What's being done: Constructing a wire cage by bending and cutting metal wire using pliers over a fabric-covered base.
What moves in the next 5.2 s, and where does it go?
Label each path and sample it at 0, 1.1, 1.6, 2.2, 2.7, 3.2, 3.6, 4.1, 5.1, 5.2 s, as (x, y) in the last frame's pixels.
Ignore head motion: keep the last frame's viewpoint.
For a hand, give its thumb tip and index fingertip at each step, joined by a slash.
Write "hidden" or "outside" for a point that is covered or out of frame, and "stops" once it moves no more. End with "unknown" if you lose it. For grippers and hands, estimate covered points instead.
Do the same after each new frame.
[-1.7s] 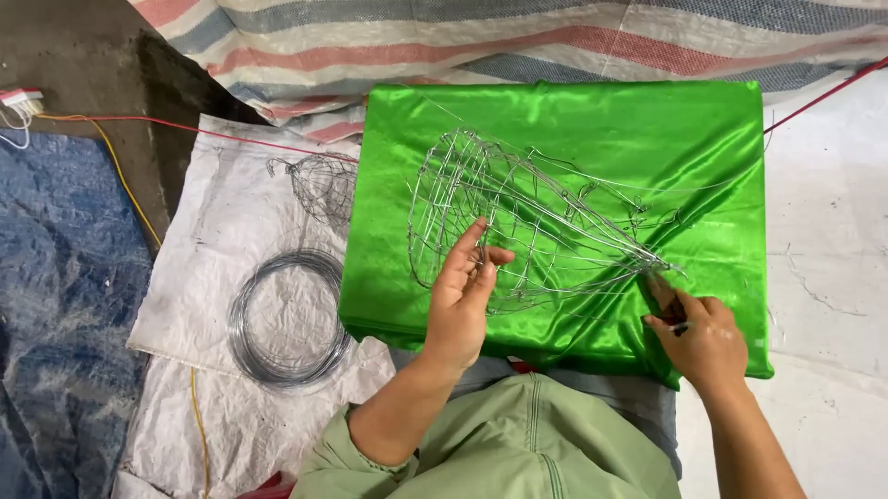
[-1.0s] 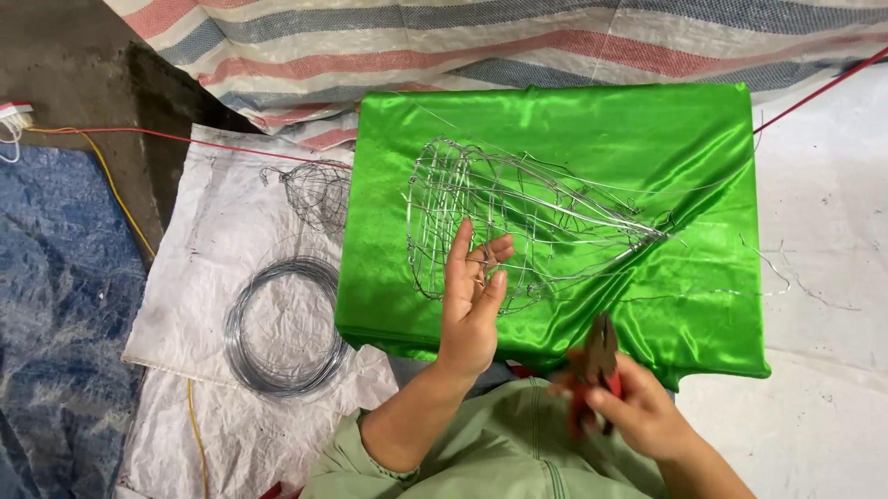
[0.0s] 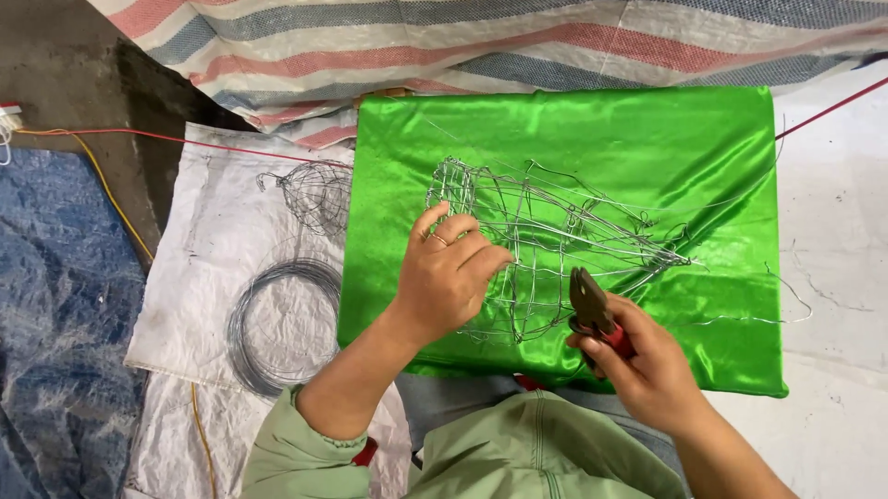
cone-shaped wire cage: (538, 249) (536, 251) (538, 254) (539, 255) (523, 245) (541, 258) (515, 284) (525, 305) (539, 265) (537, 259)
red and black handled pliers: (599, 322) (614, 332) (618, 342) (629, 347) (661, 370) (584, 366) (578, 359) (594, 345) (614, 411) (596, 393)
left hand: (497, 256)/(504, 253) (499, 278)/(507, 279) (501, 281)/(507, 284) (507, 290)/(512, 291) (505, 278)/(508, 271) (507, 287)/(502, 289) (492, 344)/(478, 343) (522, 311)/(559, 296) (545, 282)/(550, 279) (540, 273)/(554, 267)
right hand: (586, 348)/(584, 301) (631, 356)/(605, 344) (637, 363)/(615, 366) (635, 362)/(635, 380) (663, 393)/(635, 386) (572, 386)/(558, 327) (566, 375)/(554, 325) (587, 370)/(571, 344) (610, 426)/(579, 386) (594, 407)/(566, 363)

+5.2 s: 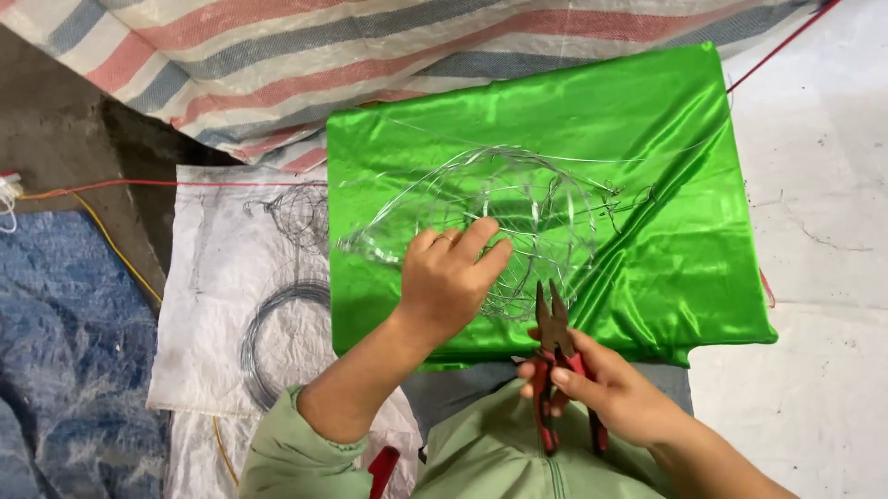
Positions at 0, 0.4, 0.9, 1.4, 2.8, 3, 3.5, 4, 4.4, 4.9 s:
cone-shaped wire cage: (483, 233) (472, 232) (469, 229) (461, 229) (455, 229) (452, 231) (447, 236) (436, 232) stops
red and black handled pliers: (559, 360) (562, 311) (563, 291) (563, 282) (560, 319) (553, 326) (556, 349) (570, 352) (647, 264) (621, 284)
left hand: (488, 246)/(500, 239) (490, 246)/(503, 229) (509, 241)/(509, 227) (489, 250)/(503, 225) (490, 249)/(499, 227) (479, 252)/(495, 231) (452, 256)/(477, 242) (444, 253)/(469, 236) (473, 251)/(456, 246) (472, 240)/(464, 238)
right hand: (558, 373)/(530, 336) (565, 332)/(551, 291) (565, 322)/(561, 282) (568, 316)/(580, 273) (542, 325)/(548, 286) (540, 335)/(534, 299) (556, 353)/(535, 311) (559, 366)/(541, 324) (640, 289)/(650, 245) (588, 277)/(590, 251)

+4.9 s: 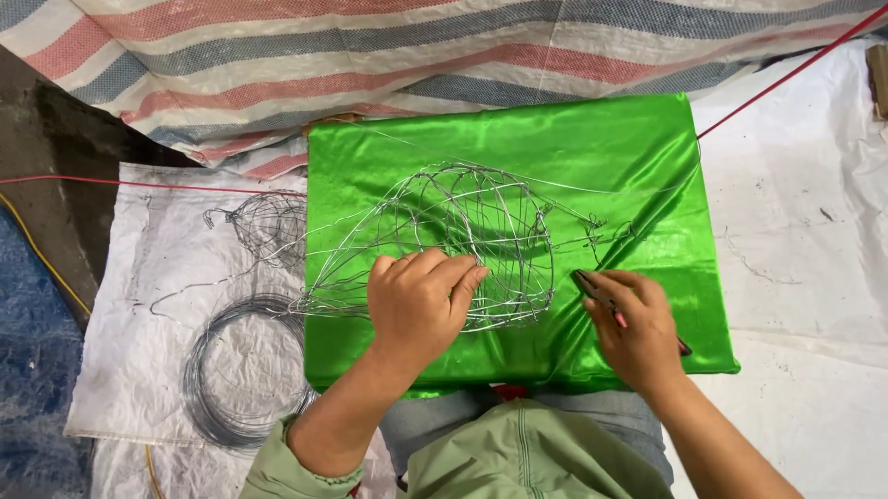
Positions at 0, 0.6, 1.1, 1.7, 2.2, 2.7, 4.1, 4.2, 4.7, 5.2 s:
cone-shaped wire cage: (444, 252) (442, 257) (450, 258) (455, 253) (458, 250) (458, 251) (462, 257) (461, 257) (467, 262) (467, 262)
red and black handled pliers: (617, 308) hidden hidden (653, 326) (653, 326) hidden (630, 316) (626, 319) (591, 404) (560, 353)
left hand: (483, 266)/(473, 263) (504, 291)/(483, 267) (500, 279)/(471, 290) (502, 275)/(473, 283) (506, 271)/(470, 282) (504, 276)/(472, 285) (502, 302)/(488, 271) (501, 303)/(487, 272) (478, 289)/(498, 270) (481, 284)/(494, 279)
right hand: (586, 301)/(588, 275) (534, 272)/(515, 268) (559, 281)/(531, 270) (570, 275)/(576, 291) (563, 259)/(563, 262) (563, 272)/(568, 272) (622, 343)/(661, 311) (618, 350)/(653, 321) (601, 437)/(550, 398) (564, 398)/(550, 366)

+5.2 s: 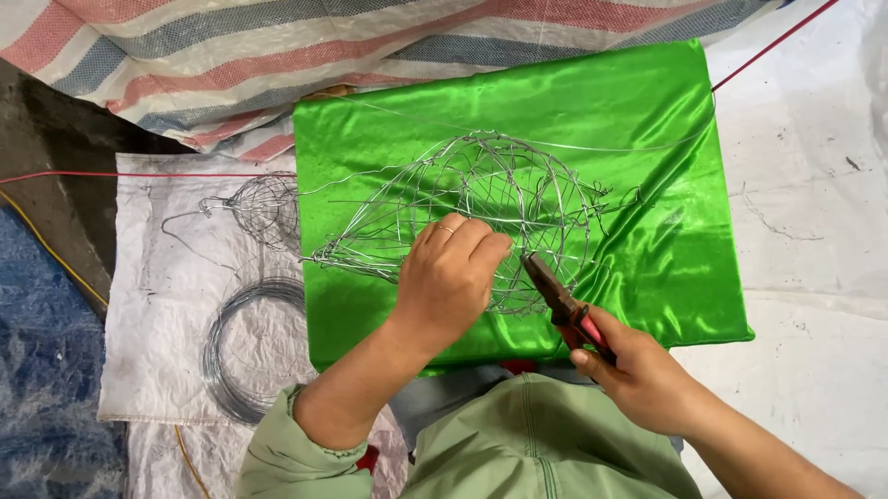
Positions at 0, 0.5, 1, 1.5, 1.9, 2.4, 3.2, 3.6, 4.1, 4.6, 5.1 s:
red and black handled pliers: (572, 315) (556, 323) (550, 324) (549, 326) (548, 326) (549, 326) (546, 321) (539, 323) (530, 327) stops
left hand: (488, 249)/(501, 243) (494, 251)/(495, 254) (500, 254)/(497, 262) (501, 255)/(504, 259) (499, 259)/(507, 258) (497, 259)/(505, 258) (498, 261)/(503, 259) (503, 262)/(500, 262) (509, 266)/(504, 262) (496, 264)/(498, 260) (490, 264)/(495, 260)
right hand: (577, 360)/(562, 328) (561, 368)/(556, 326) (548, 367)/(540, 344) (537, 369)/(534, 326) (541, 376)/(528, 340) (547, 371)/(533, 333) (547, 368)/(534, 314) (540, 369)/(534, 311) (528, 368)/(530, 312) stops

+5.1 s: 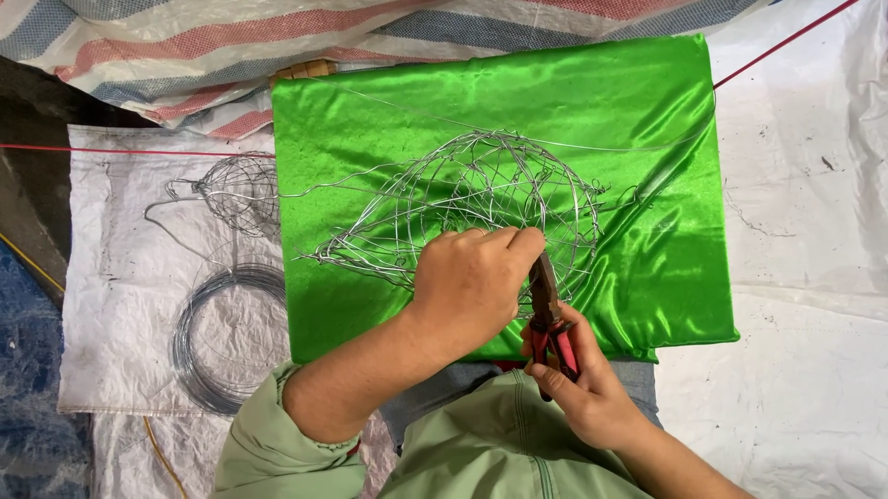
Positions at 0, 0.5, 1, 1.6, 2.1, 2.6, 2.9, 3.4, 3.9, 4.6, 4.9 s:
cone-shaped wire cage: (476, 223) (474, 225) (470, 221) (472, 225) (463, 223) (464, 222) (457, 221) (464, 221) (454, 214) stops
red and black handled pliers: (548, 326) (551, 322) (571, 359) (603, 314) (625, 286) (710, 312) stops
left hand: (509, 260)/(517, 256) (502, 260)/(514, 253) (514, 251)/(510, 253) (529, 267)/(509, 258) (522, 269)/(495, 251) (517, 269)/(496, 248) (510, 263)/(491, 243) (515, 266)/(492, 260) (502, 260)/(484, 249) (495, 276)/(480, 245) (496, 285)/(482, 226)
right hand: (538, 372)/(545, 304) (541, 361)/(546, 299) (582, 408)/(551, 339) (575, 349)/(575, 279) (610, 318)/(618, 272) (525, 313)/(544, 292) (538, 295)/(548, 278) (599, 267)/(576, 266) (570, 275)/(564, 265) (567, 266)/(565, 258) (538, 255)/(533, 245)

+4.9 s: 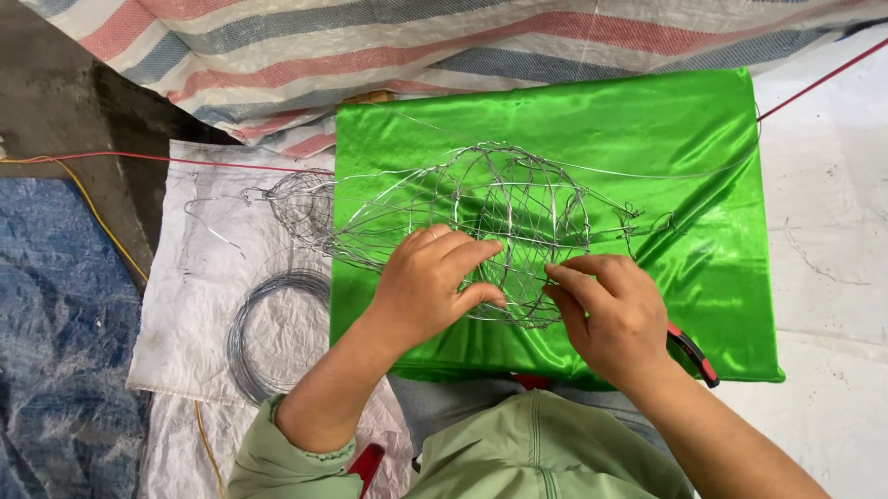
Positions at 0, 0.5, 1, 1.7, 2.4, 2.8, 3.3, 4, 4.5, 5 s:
cone-shaped wire cage: (475, 236) (477, 239) (480, 241) (475, 247) (464, 251) (470, 252) (475, 251) (465, 249) (467, 251) (460, 246)
left hand: (509, 299)/(500, 244) (480, 268)/(485, 253) (497, 252)/(491, 261) (496, 273)/(477, 273) (477, 285)/(496, 274) (510, 291)/(472, 293) (499, 274)/(459, 296) (501, 293)/(491, 264) (502, 273)/(476, 304) (490, 272)/(481, 292)
right hand: (554, 276)/(549, 266) (593, 278)/(554, 270) (596, 284)/(549, 268) (592, 280)/(560, 271) (573, 282)/(555, 275) (568, 280)/(552, 277) (559, 279)/(556, 281) (583, 250)/(558, 243) (585, 232)/(563, 233) (579, 253)/(573, 243)

